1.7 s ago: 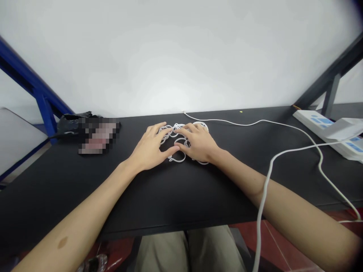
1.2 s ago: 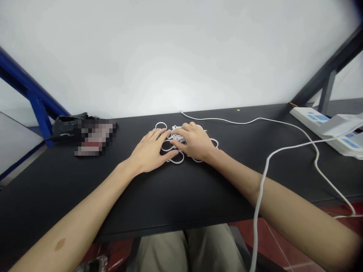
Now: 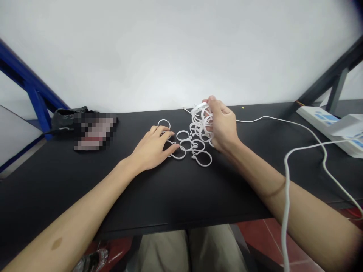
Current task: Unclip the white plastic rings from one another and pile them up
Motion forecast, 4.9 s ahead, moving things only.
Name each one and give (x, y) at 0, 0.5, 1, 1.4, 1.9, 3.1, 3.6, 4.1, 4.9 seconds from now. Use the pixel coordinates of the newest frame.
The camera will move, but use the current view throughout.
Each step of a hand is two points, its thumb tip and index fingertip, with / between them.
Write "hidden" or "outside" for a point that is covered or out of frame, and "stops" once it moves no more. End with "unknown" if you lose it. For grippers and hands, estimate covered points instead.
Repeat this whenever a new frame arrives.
bunch of white plastic rings: (200, 127) (191, 137) (189, 140) (189, 140) (185, 144) (184, 144) (186, 143) (185, 142) (180, 134)
left hand: (179, 144)/(175, 136) (179, 145)/(175, 137) (178, 143)/(174, 132) (187, 150)/(184, 137) (189, 142)/(185, 135) (182, 139)/(180, 136) (181, 137)/(178, 140) (168, 131)/(169, 134) (170, 132)/(166, 123)
right hand: (213, 94)/(200, 104) (197, 106)/(190, 114) (188, 118)/(184, 121) (196, 108)/(189, 110) (207, 100)/(174, 112) (181, 132)/(174, 118) (188, 125)/(179, 114) (190, 116)/(185, 109) (182, 136)/(185, 124)

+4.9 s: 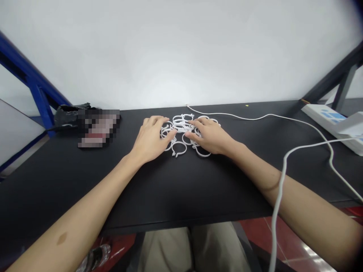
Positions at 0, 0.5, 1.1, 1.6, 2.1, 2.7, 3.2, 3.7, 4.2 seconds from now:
bunch of white plastic rings: (183, 132) (183, 131) (184, 132) (186, 133) (185, 133) (182, 132) (188, 135) stops
left hand: (174, 130)/(170, 120) (178, 139)/(175, 126) (178, 135)/(177, 127) (180, 135)/(178, 126) (180, 136)/(180, 123) (178, 134)/(178, 121) (181, 126)/(179, 122) (179, 127)/(183, 126) (179, 131)/(185, 127)
right hand: (186, 133)/(189, 122) (187, 131)/(189, 125) (190, 128)/(189, 126) (194, 122)/(190, 122) (194, 122)/(191, 123) (187, 132)/(182, 127) (176, 139)/(173, 128) (178, 135)/(176, 135) (181, 135)/(179, 136)

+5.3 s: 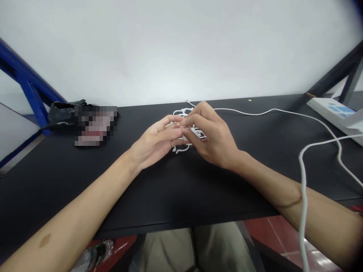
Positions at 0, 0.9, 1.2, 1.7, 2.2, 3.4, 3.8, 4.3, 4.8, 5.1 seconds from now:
bunch of white plastic rings: (189, 131) (184, 131) (185, 131) (184, 131) (184, 131) (185, 130) (183, 129) (186, 129) (179, 129) (181, 127)
white plastic ring: hidden hidden hidden hidden hidden (178, 125) (175, 127) (173, 127) (157, 113) (143, 118)
left hand: (183, 131)/(185, 123) (186, 133)/(182, 119) (187, 134)/(182, 119) (190, 137)/(177, 125) (187, 135)/(179, 125) (180, 127)/(179, 132) (180, 135)/(181, 138) (183, 134)/(183, 134) (160, 120)/(161, 122) (144, 122)/(147, 119)
right hand: (184, 128)/(182, 132) (190, 126)/(185, 124) (189, 127)/(186, 124) (188, 127)/(184, 125) (187, 126)/(184, 126) (190, 126)/(184, 124) (187, 127)/(183, 123) (190, 124)/(186, 122) (186, 129)/(183, 120) (183, 137)/(180, 134)

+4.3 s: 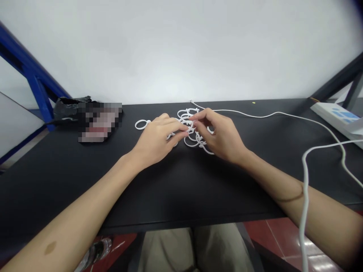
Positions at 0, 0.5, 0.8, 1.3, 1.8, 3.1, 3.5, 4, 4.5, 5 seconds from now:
bunch of white plastic rings: (191, 128) (184, 129) (186, 126) (187, 129) (190, 127) (194, 126) (195, 126) stops
white plastic ring: (181, 126) (164, 112) (150, 116) (128, 122) stops
white plastic ring: hidden hidden (156, 141) (162, 144) (171, 140) (169, 139) (171, 141) (180, 139) (178, 135) (174, 139)
left hand: (188, 133)/(188, 134) (165, 119)/(165, 121) (148, 120)/(151, 118) (157, 137)/(157, 138) (162, 136)/(161, 139) (160, 133)/(159, 134) (162, 133)/(164, 132) (175, 129)/(175, 127) (176, 128)/(170, 138) (177, 131)/(178, 134)
right hand: (195, 124)/(191, 122) (191, 129)/(188, 120) (187, 137)/(184, 134) (186, 138)/(184, 137) (180, 146)/(178, 143) (185, 140)/(185, 140) (185, 135)/(181, 140) (187, 132)/(189, 138) (184, 134)/(187, 139) (185, 137)/(178, 129)

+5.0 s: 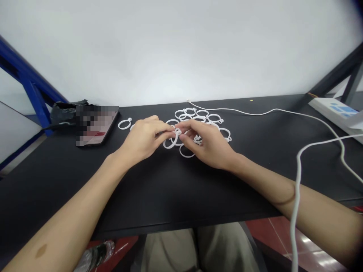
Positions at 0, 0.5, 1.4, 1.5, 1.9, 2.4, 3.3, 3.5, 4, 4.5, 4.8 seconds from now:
white plastic ring: (171, 140) (172, 142) (138, 126) (140, 125) (139, 126) stops
left hand: (173, 132)/(175, 135) (178, 135)/(175, 139) (138, 121)/(137, 122) (145, 120)/(144, 120) (173, 125)/(171, 134) (171, 126)/(172, 134) (168, 126)/(168, 131) (172, 126)/(170, 132) (176, 129)/(174, 134) (176, 131)/(176, 132) (172, 126)/(172, 128)
right hand: (182, 137)/(175, 130) (183, 138)/(178, 138) (180, 145)/(181, 145) (181, 143)/(181, 145) (178, 138)/(175, 138) (179, 140)/(178, 131) (181, 139)/(185, 137) (179, 139)/(177, 129) (182, 137)/(174, 133) (182, 136)/(179, 137) (183, 130)/(179, 129)

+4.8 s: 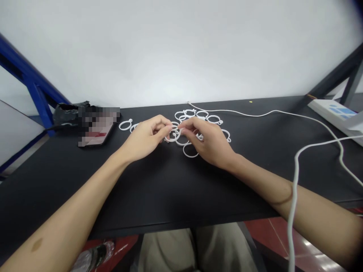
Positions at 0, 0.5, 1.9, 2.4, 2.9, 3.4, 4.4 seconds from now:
white plastic ring: (172, 134) (143, 125) (143, 125) (143, 125) (143, 125) (143, 125) hidden
white plastic ring: hidden hidden (176, 133) (181, 133) (180, 130) (182, 132) (144, 124)
left hand: (173, 127)/(173, 129) (138, 119)/(138, 120) (181, 135)/(179, 140) (183, 136)/(178, 141) (183, 136)/(178, 139) (184, 136)/(178, 139) (148, 121)/(143, 126)
right hand: (183, 131)/(179, 130) (179, 147)/(181, 143) (184, 133)/(178, 121) (185, 131)/(177, 129) (185, 130)/(182, 129) (186, 131)/(183, 132) (174, 149)/(173, 149)

